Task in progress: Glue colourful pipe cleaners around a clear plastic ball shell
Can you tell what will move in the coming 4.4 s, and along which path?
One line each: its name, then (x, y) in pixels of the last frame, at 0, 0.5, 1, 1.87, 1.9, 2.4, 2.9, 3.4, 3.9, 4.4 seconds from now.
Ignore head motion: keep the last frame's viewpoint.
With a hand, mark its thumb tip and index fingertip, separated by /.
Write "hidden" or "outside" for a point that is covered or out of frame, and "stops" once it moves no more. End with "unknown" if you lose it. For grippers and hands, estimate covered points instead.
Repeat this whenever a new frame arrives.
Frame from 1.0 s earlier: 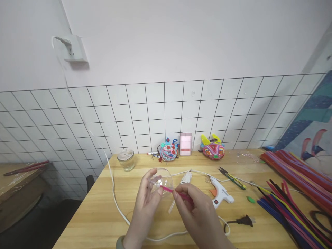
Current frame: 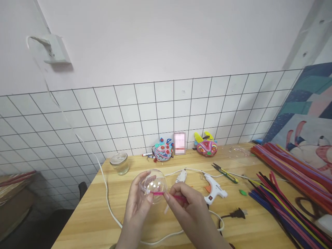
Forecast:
pink pipe cleaner: (174, 197) (174, 198) (174, 197) (173, 199) (173, 199) (164, 193) (162, 194) (160, 194) (159, 195) (158, 198)
left hand: (150, 188)/(146, 173) (150, 189)/(147, 173) (151, 188)/(146, 173) (154, 189)/(146, 176) (154, 189)/(146, 176) (140, 192)/(148, 173) (157, 195)/(150, 172) (153, 201)/(149, 172) (140, 203)/(148, 173) (114, 207)/(145, 173)
right hand: (166, 193)/(169, 203) (163, 194)/(170, 201) (165, 193)/(169, 202) (161, 195)/(166, 202) (162, 195)/(167, 202) (164, 192)/(167, 199) (163, 193)/(166, 199) (161, 194)/(164, 201) (160, 195)/(166, 201) (160, 202)/(159, 207)

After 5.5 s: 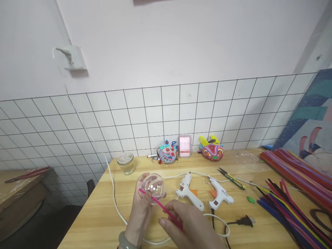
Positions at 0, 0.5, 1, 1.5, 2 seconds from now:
clear plastic ball shell: (153, 188) (153, 188) (139, 188) (131, 188) (124, 190)
pink pipe cleaner: (164, 208) (148, 215) (123, 222) (111, 231) (102, 240)
left hand: (148, 189)/(148, 174) (142, 183)/(146, 174) (121, 185)/(140, 175) (109, 188)/(131, 176) (105, 188)/(125, 177)

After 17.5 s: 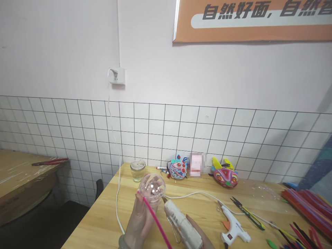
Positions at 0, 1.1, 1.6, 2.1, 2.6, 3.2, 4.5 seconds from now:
clear plastic ball shell: (153, 187) (142, 184) (149, 188) (165, 196) (168, 196) (173, 199) (178, 203)
pink pipe cleaner: (158, 223) (154, 219) (161, 222) (174, 220) (180, 214) (185, 212) (187, 213)
left hand: (136, 190)/(147, 175) (126, 184)/(139, 172) (134, 186)/(147, 174) (162, 200)/(162, 181) (166, 198)/(162, 181) (165, 195)/(167, 182) (168, 194)/(173, 186)

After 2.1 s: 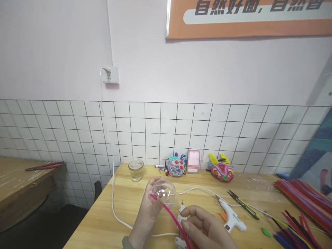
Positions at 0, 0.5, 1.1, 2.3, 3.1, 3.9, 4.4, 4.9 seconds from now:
clear plastic ball shell: (163, 194) (166, 193) (171, 196) (176, 199) (177, 201) (183, 191) (179, 195) (174, 199)
pink pipe cleaner: (173, 216) (178, 211) (183, 208) (185, 209) (189, 200) (197, 199) (192, 200) (183, 207)
left hand: (160, 198)/(159, 179) (164, 196)/(160, 179) (163, 193)/(165, 180) (166, 191)/(171, 183) (160, 184)/(182, 190) (164, 187)/(162, 197) (166, 190)/(163, 184) (165, 189)/(169, 183)

